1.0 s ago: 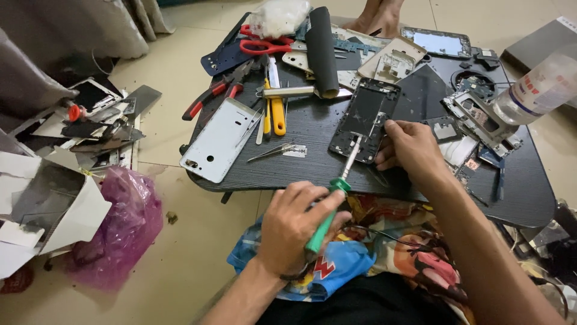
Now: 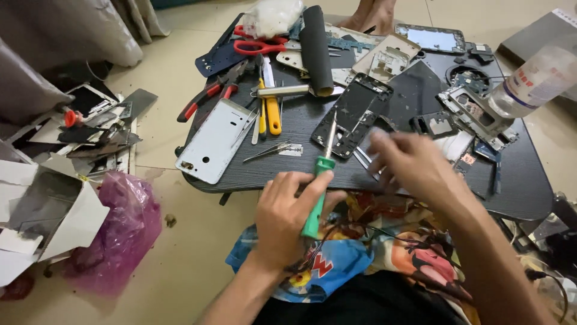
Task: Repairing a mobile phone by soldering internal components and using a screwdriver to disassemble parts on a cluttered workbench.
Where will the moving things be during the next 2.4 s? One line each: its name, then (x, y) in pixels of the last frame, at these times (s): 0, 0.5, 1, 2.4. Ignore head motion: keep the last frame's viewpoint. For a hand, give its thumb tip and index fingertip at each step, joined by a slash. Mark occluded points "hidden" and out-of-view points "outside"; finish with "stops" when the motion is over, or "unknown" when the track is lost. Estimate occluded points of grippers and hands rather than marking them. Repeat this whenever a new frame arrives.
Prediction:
green-handled soldering iron: (325, 167) (370, 127) (500, 130) (496, 131)
black phone chassis: (352, 116) (352, 116) (353, 116) (387, 96)
left hand: (343, 193)/(331, 172) (365, 151)/(382, 132) (338, 165)/(343, 144) (372, 177)/(368, 168)
right hand: (374, 135)/(369, 159) (391, 185)/(384, 171) (540, 165)/(541, 151) (391, 110)/(392, 107)

